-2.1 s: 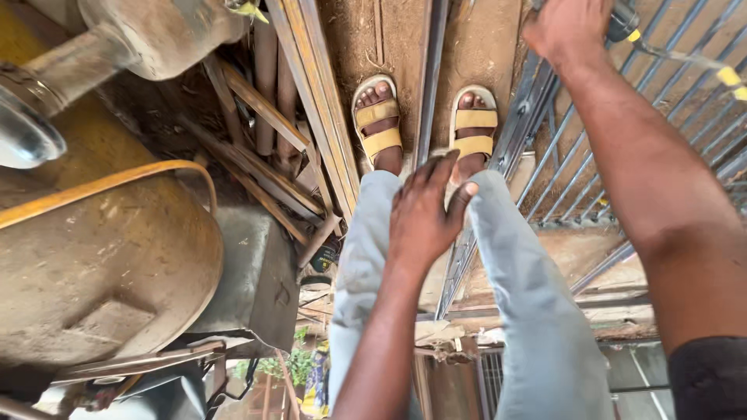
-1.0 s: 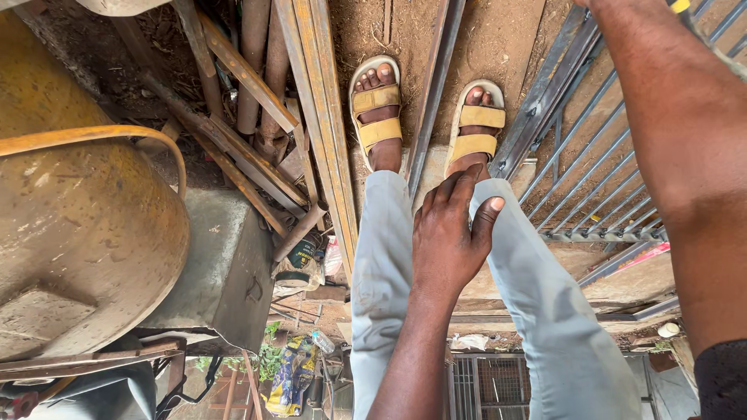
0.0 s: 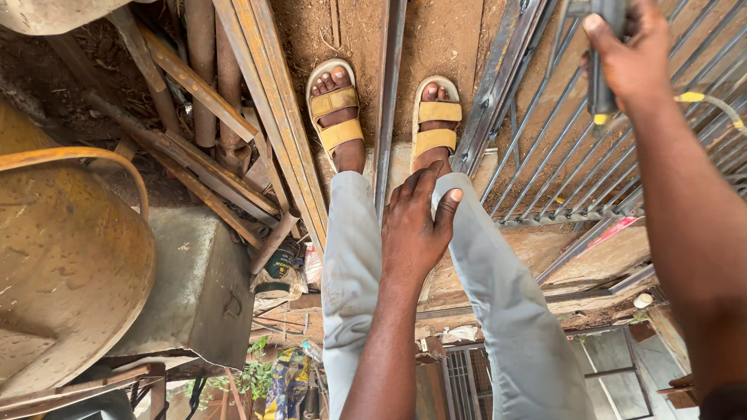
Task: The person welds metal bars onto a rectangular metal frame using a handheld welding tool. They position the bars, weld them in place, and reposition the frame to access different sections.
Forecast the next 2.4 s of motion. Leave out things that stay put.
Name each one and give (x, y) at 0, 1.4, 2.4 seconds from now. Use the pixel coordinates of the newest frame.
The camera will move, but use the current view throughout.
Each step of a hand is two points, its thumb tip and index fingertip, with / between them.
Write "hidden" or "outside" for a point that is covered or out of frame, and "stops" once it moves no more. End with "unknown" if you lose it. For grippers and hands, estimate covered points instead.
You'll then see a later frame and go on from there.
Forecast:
welding electrode holder with black handle: (603, 44) (581, 21) (576, 18)
right hand: (591, 26)/(602, 15) outside outside

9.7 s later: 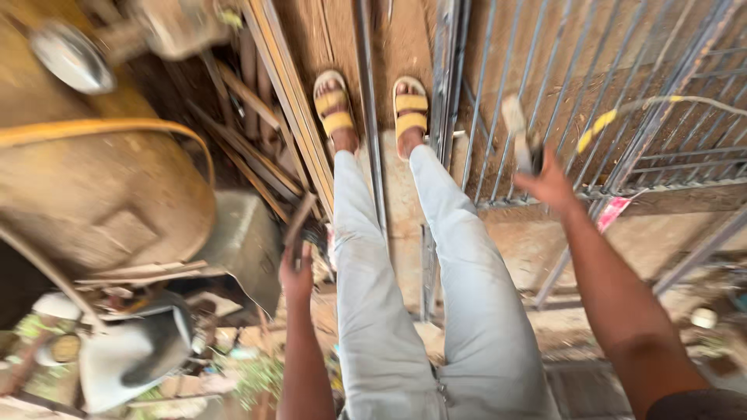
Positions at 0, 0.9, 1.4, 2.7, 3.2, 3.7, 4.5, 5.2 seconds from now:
welding electrode holder with black handle: (522, 138) (550, 257) (668, 406) (610, 311) (595, 276) (577, 258) (545, 261) (554, 273)
thin pale welding electrode rod: hidden hidden hidden hidden hidden hidden (514, 218) (515, 257)
left hand: (310, 247)/(297, 240) (329, 305)/(324, 290) (322, 337)/(315, 325) (578, 243)/(578, 230) unknown
right hand: (513, 176)/(538, 143) (522, 277)/(563, 259) (661, 397)/(698, 409) (581, 304)/(607, 314) (575, 283)/(594, 283) (561, 271)/(580, 263) (543, 278)/(543, 258) (562, 293)/(544, 274)

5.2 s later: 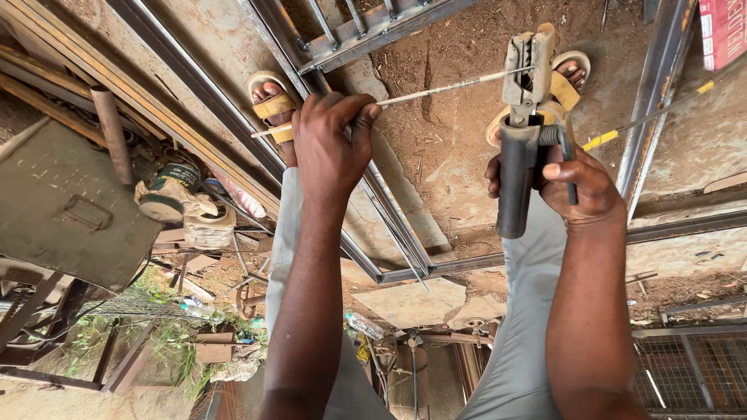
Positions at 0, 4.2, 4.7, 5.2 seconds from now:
welding electrode holder with black handle: (523, 128) (533, 108) (516, 107) (529, 97)
thin pale welding electrode rod: (391, 102) outside outside outside
right hand: (546, 174)/(504, 140) (561, 105)/(532, 104) (539, 99)/(522, 86) (551, 95)/(521, 100)

